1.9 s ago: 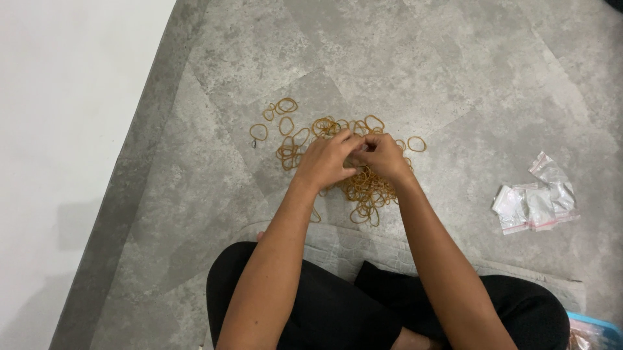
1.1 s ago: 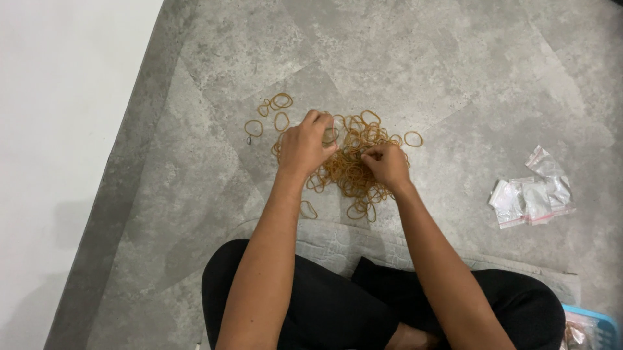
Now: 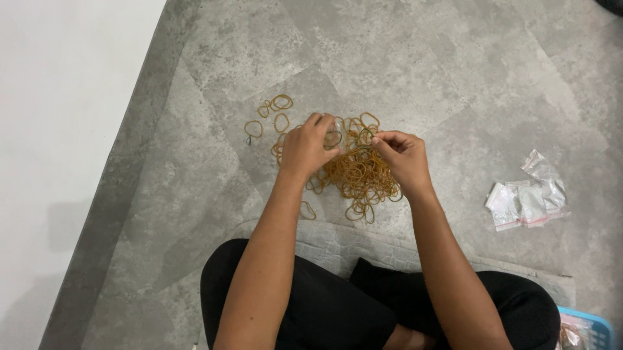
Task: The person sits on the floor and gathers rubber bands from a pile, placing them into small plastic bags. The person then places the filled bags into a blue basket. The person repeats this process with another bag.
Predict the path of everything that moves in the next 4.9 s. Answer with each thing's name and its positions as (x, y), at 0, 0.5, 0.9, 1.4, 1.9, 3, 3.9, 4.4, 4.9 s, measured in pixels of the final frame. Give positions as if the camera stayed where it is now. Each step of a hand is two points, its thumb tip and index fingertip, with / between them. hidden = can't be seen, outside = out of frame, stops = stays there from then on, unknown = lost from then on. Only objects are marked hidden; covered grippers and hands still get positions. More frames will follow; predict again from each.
small clear zip bag: (333, 135) (336, 139) (337, 140) (331, 137) (317, 131) (331, 137) stops
green rubber band: (366, 138) (352, 137) (348, 141) hidden hidden hidden hidden hidden hidden
green rubber band: hidden hidden hidden hidden (339, 130) (365, 138) (345, 129) (338, 135) (338, 134)
left hand: (338, 151)/(333, 126) (339, 154)/(339, 126) (341, 155)/(342, 127) (336, 154)/(332, 129) (324, 146)/(312, 121) (336, 153)/(330, 128) (342, 151)/(330, 131) (337, 149)/(330, 133) (339, 151)/(331, 128)
right hand: (372, 140)/(373, 136) (358, 139)/(358, 135) (358, 145)/(357, 138) (352, 139)/(357, 137) (340, 133)/(341, 130) (369, 134)/(371, 134) (352, 131)/(350, 133) (341, 142)/(343, 138) (381, 139)/(380, 136)

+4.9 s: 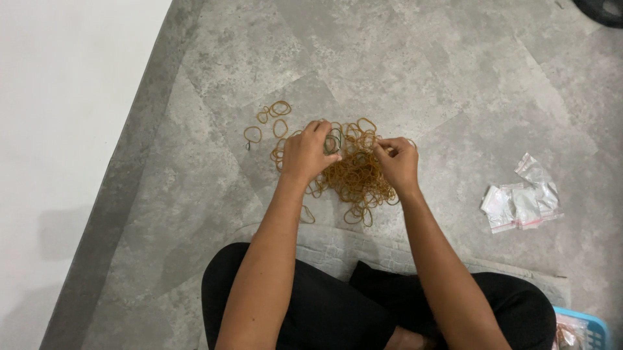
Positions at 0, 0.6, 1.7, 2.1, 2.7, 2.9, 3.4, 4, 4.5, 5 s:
green rubber band: hidden hidden (379, 153) (358, 152) (349, 147) (350, 148) (344, 148) hidden hidden hidden
left hand: (336, 156)/(329, 133) (336, 161)/(328, 136) (340, 162)/(333, 135) (340, 165)/(335, 139) (340, 166)/(334, 140) (342, 165)/(334, 139) (345, 165)/(335, 140) (341, 164)/(334, 138) stops
right hand: (378, 144)/(376, 141) (364, 155)/(363, 151) (388, 157)/(386, 154) (369, 156)/(367, 153) (360, 156)/(358, 153) (362, 155)/(360, 153) (354, 153)/(352, 151) (376, 163)/(377, 159) (401, 175)/(401, 172) (404, 173)/(404, 167)

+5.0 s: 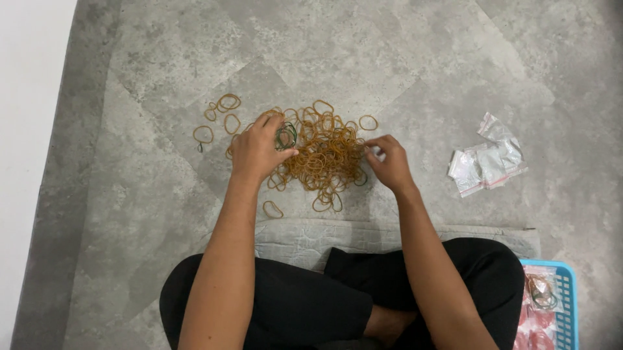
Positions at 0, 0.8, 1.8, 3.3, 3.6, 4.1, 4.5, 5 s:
green rubber band: hidden (345, 147) (327, 138) (320, 139) (310, 138) (303, 140) (296, 140) hidden
right hand: (366, 151)/(365, 145) (353, 153)/(359, 162) (334, 139)/(337, 138) (331, 139)/(329, 141) (319, 136)/(317, 139) (313, 143)/(313, 143) (303, 140)/(305, 135) (330, 147)/(330, 141)

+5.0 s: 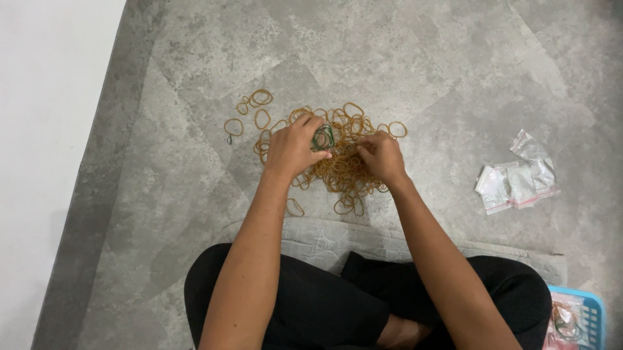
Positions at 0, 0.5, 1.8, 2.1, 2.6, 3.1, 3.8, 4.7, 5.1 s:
small clear zip bag: (323, 138) (323, 137) (324, 136) (324, 138) (327, 138) (327, 139) (331, 145) (399, 225) (398, 246)
green rubber band: hidden hidden (358, 135) (362, 140) (350, 134) (342, 135) (335, 142) hidden hidden
left hand: (327, 155)/(322, 125) (327, 157)/(322, 125) (328, 156)/(323, 123) (329, 157)/(322, 124) (331, 158)/(325, 125) (333, 156)/(326, 126) (332, 161)/(333, 129) (399, 239)/(398, 219) (398, 247)/(403, 234)
right hand: (358, 150)/(358, 144) (353, 150)/(351, 146) (365, 141)/(366, 138) (372, 142)/(370, 137) (357, 135)/(358, 134) (349, 138)/(351, 135) (339, 144)/(339, 133) (400, 229)/(405, 224) (407, 245)/(410, 238)

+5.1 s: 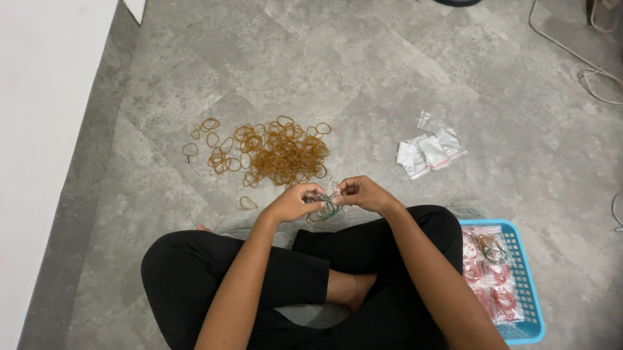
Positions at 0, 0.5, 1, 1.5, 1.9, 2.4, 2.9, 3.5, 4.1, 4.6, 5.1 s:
small clear zip bag: (325, 206) (324, 210) (323, 208) (324, 198) (321, 202) (320, 202) (323, 199) (322, 198) (323, 194) (324, 196) (321, 190)
left hand: (323, 205)/(328, 196) (323, 205)/(327, 201) (324, 203)/(323, 199) (324, 186)/(326, 190) (326, 185)/(326, 196) (330, 183)/(331, 188) (329, 185)/(332, 191) (322, 182)/(325, 185) (324, 184)/(324, 182) (320, 181)/(325, 180) (316, 177)/(319, 176)
right hand: (332, 203)/(334, 198) (333, 207)/(334, 204) (333, 193)/(333, 193) (335, 182)/(331, 181) (331, 191)/(327, 188) (327, 199)/(326, 193) (329, 201)/(330, 196) (331, 188)/(331, 188) (331, 188)/(330, 188) (329, 187)/(329, 186) (337, 185)/(335, 185)

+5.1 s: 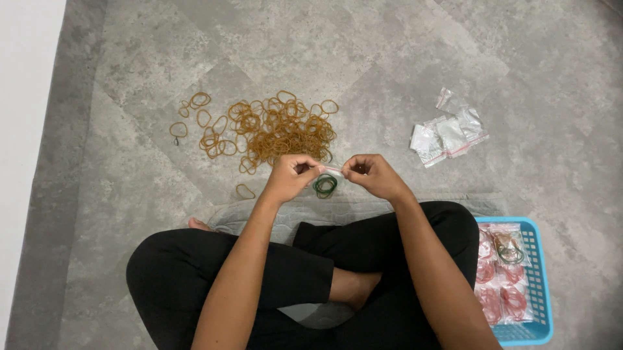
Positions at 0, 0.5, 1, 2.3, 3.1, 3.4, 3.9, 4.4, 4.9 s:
small clear zip bag: (326, 183) (323, 173) (323, 167) (321, 162) (335, 163) (397, 163) (502, 243) (485, 250) (489, 253)
left hand: (322, 169)/(325, 167) (317, 158)/(317, 157) (327, 175)/(318, 179) (328, 176)/(323, 172) (328, 157)/(324, 159) (392, 158)/(383, 150) (497, 228)/(491, 225) (477, 239)/(474, 240) (474, 232)/(471, 240)
right hand: (345, 177)/(343, 176) (330, 179)/(326, 170) (333, 171)/(332, 175) (333, 174)/(328, 174) (356, 176)/(347, 172) (419, 177)/(412, 175) (512, 262)/(512, 260) (494, 262)/(494, 259) (483, 277)/(498, 262)

